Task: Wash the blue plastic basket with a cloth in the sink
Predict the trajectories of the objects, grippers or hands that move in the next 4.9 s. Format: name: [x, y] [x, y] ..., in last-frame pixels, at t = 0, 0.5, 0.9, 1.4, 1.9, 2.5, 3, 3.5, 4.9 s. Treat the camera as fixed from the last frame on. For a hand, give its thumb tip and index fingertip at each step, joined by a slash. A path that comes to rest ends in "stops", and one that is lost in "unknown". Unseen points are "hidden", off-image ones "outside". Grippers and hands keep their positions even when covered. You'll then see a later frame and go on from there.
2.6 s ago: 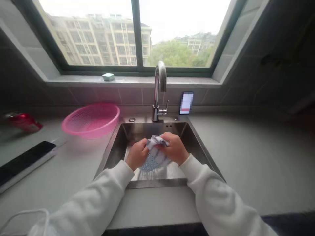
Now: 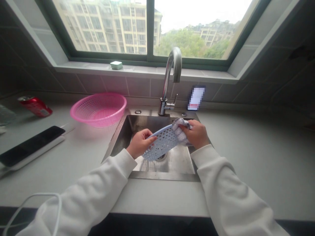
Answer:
blue perforated plastic basket: [161, 143] [164, 145] [160, 148] [161, 143] [163, 142] [160, 153] [156, 151] [156, 152] [155, 148]
white checked cloth: [181, 130] [194, 128] [179, 134] [179, 131] [188, 130] [180, 134] [170, 141] [169, 137] [160, 142]
left hand: [159, 137]/[152, 139] [157, 140]/[157, 134] [159, 140]/[158, 140] [158, 138]/[155, 141] [158, 142]/[156, 141] [160, 142]/[161, 140] [159, 141]/[153, 142] [159, 139]/[158, 140] [158, 139]/[155, 139]
right hand: [178, 124]/[181, 128] [197, 117]/[195, 118] [179, 125]/[181, 126] [176, 125]/[178, 126] [186, 122]/[188, 124] [179, 127]/[180, 128] [170, 133]/[172, 134] [168, 131]/[170, 133] [159, 138]/[161, 138]

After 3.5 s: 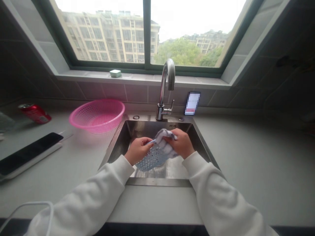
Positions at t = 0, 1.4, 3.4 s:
blue perforated plastic basket: [153, 158] [151, 153] [149, 126]
white checked cloth: [165, 142] [157, 148] hidden
left hand: [156, 144]/[155, 145] [155, 144]/[151, 144] [125, 127]/[131, 121]
right hand: [164, 137]/[167, 139] [156, 144]/[158, 144] unknown

